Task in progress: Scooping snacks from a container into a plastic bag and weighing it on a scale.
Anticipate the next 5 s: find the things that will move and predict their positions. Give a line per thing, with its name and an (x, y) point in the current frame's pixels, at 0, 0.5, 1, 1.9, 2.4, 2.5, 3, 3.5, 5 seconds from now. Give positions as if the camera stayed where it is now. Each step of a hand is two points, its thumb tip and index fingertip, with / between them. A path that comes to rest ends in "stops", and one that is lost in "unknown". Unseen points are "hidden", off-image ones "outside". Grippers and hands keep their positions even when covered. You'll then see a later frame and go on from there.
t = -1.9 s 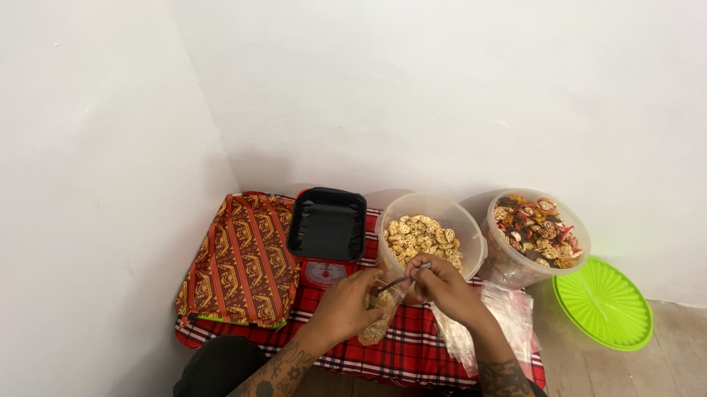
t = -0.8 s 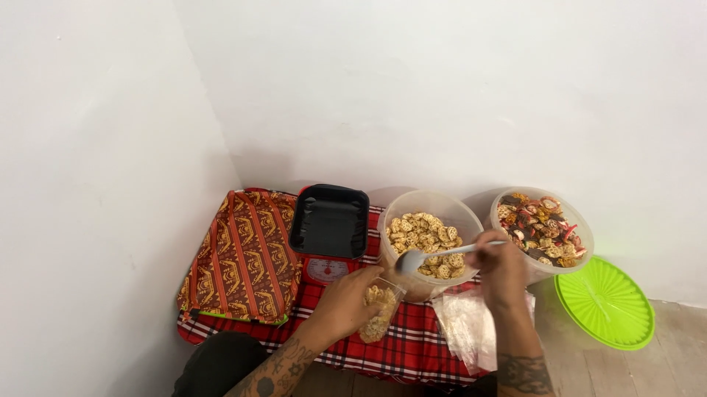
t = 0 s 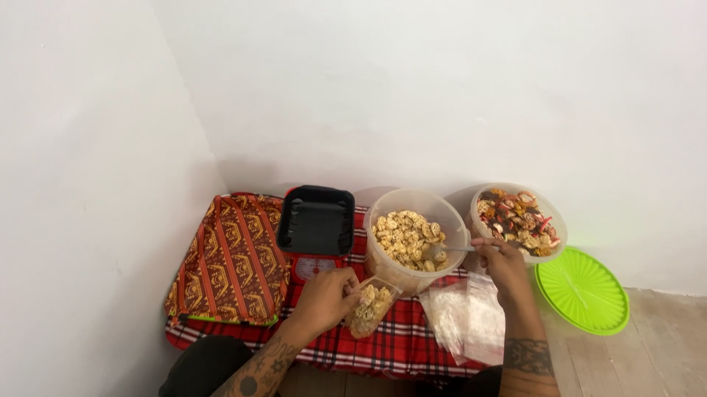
clear plastic bag of snacks: (371, 307) (371, 307) (385, 324) (346, 189) (331, 198) (328, 197) (321, 205) stops
left hand: (353, 299)/(353, 296) (360, 290)/(355, 294) (357, 302)/(357, 301) (325, 204)/(315, 199) (318, 207)/(310, 208) (315, 214)/(304, 209) (310, 330)/(297, 309) (333, 369)/(325, 344) outside/(256, 387)
right hand: (483, 249)/(473, 244) (476, 244)/(465, 255) (376, 361)/(376, 326) (319, 199)/(344, 198) (313, 212)/(339, 201) (326, 215)/(350, 195) (416, 262)/(420, 249) (380, 352)/(381, 337) outside/(415, 381)

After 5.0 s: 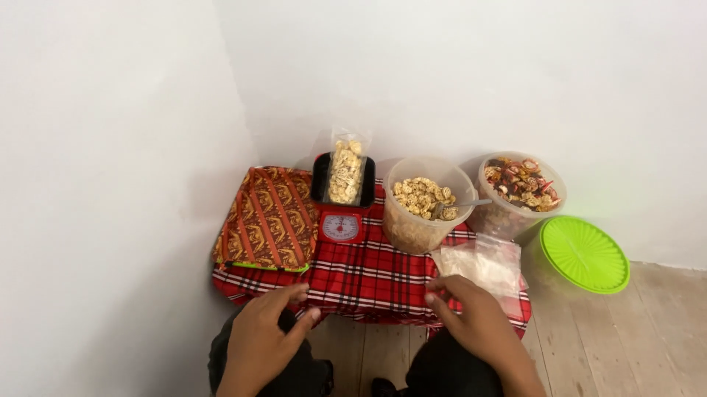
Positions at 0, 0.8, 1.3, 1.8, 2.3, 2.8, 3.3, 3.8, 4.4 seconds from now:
clear plastic bag of snacks: (347, 169) (347, 169) (347, 169) (347, 169) (347, 169) (347, 169) (343, 167) (341, 149) (353, 276)
left hand: (314, 313)/(302, 289) (306, 255)/(288, 236) (301, 249)/(284, 231) (308, 237)/(308, 226) (277, 238)/(265, 232) (288, 218)/(286, 213) (325, 142)/(325, 153) (335, 146)/(322, 151) (363, 282)/(348, 261)
right hand: (433, 301)/(430, 290) (416, 243)/(413, 243) (432, 242)/(429, 244) (420, 241)/(418, 243) (461, 254)/(460, 256) (466, 242)/(463, 254) (353, 185)/(364, 165) (341, 171)/(365, 146) (371, 287)/(370, 266)

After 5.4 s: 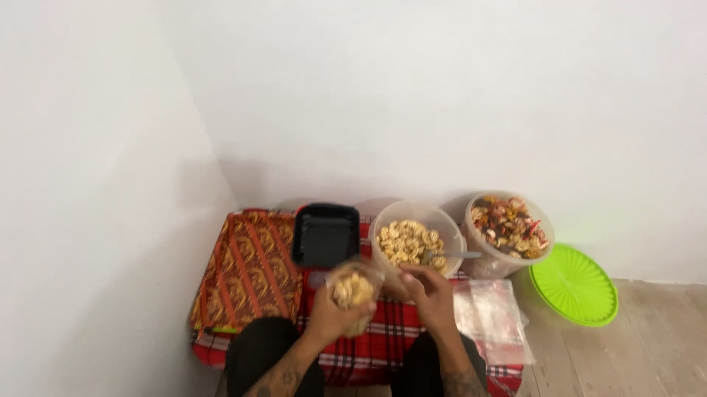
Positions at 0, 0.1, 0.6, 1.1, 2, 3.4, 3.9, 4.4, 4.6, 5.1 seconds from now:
clear plastic bag of snacks: (353, 293) (355, 291) (360, 294) (360, 292) (360, 291) (368, 279) (361, 279) (358, 279) stops
metal spoon: (451, 255) (451, 255) (451, 255) (452, 253) (457, 232) (410, 245) (407, 250) (406, 250) (411, 245) (413, 246)
left hand: (373, 309)/(360, 269) (371, 309)/(361, 274) (372, 308)/(362, 276) (372, 309)/(360, 277) (373, 304)/(361, 271) (384, 297)/(374, 257) (379, 284)/(367, 261) (374, 280)/(362, 260) (370, 280)/(360, 262) (375, 285)/(363, 256)
right hand: (405, 279)/(402, 270) (430, 274)/(427, 268) (482, 266)/(494, 259) (466, 256)/(464, 244) (468, 229)/(465, 220) (416, 243)/(416, 240) (413, 248)/(412, 246) (415, 247)/(413, 244) (424, 242)/(419, 238) (425, 240)/(422, 239)

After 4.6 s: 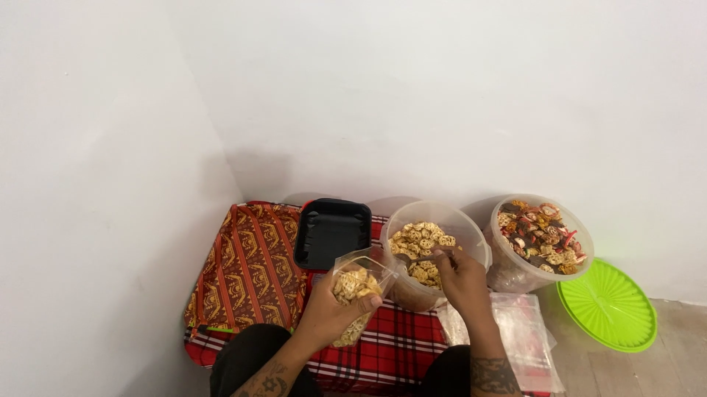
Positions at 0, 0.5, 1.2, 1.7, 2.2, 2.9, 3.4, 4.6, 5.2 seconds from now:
clear plastic bag of snacks: (357, 293) (362, 298) (363, 322) (366, 325) (363, 315) (366, 307) (368, 304) stops
metal spoon: (423, 258) (425, 259) (455, 251) (427, 269) (398, 286) (393, 286) (384, 290) (392, 289) (405, 287)
left hand: (377, 299)/(365, 274) (382, 305)/(369, 269) (390, 327)/(379, 298) (395, 318)/(384, 300) (373, 326)/(367, 288) (376, 320)/(372, 289) (379, 318)/(374, 286) (378, 323)/(377, 291) (382, 317)/(379, 283)
right hand: (439, 255)/(433, 251) (440, 254)/(436, 251) (485, 247)/(476, 241) (455, 255)/(450, 255) (409, 289)/(402, 284) (417, 282)/(404, 288) (401, 281)/(392, 292) (409, 275)/(402, 281) (430, 281)/(419, 284)

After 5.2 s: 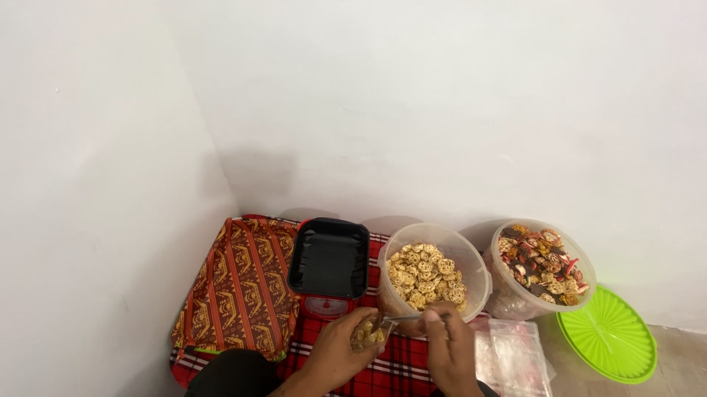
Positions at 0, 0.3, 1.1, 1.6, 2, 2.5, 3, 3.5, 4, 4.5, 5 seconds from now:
left hand: (378, 352)/(376, 314) (380, 350)/(373, 312) (376, 358)/(375, 319) (377, 366)/(380, 328) (377, 367)/(381, 326) (385, 361)/(378, 317) (382, 360)/(377, 316) (375, 355)/(374, 317) stops
right hand: (430, 318)/(419, 319) (433, 315)/(421, 316) (432, 310)/(421, 314) (417, 311)/(405, 320) (425, 309)/(412, 314) (412, 310)/(404, 313) (416, 311)/(407, 314) (421, 308)/(410, 312) (436, 309)/(427, 311) (424, 313)/(416, 313) (434, 310)/(424, 317)

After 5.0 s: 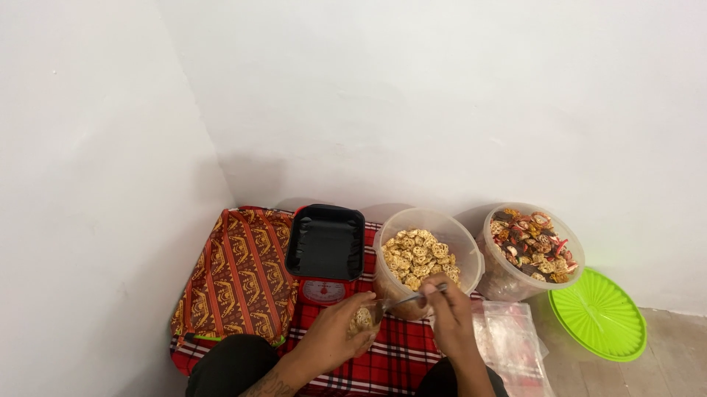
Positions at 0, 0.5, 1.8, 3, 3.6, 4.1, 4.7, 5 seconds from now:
clear plastic bag of snacks: (363, 320) (364, 319) (367, 327) (357, 237) (331, 218) (327, 226) stops
metal spoon: (407, 299) (406, 294) (455, 282) (462, 284) stops
left hand: (370, 336)/(372, 296) (371, 338)/(369, 290) (344, 321)/(354, 292) (351, 277)/(339, 239) (334, 252)/(311, 221) (333, 258)/(315, 224) (339, 319)/(340, 297) (332, 369)/(336, 323)
right hand: (429, 288)/(419, 296) (435, 285)/(425, 289) (488, 271)/(535, 269) (350, 257)/(362, 222) (324, 235)/(349, 212) (348, 243)/(362, 214) (396, 328)/(394, 315) (397, 345)/(392, 325)

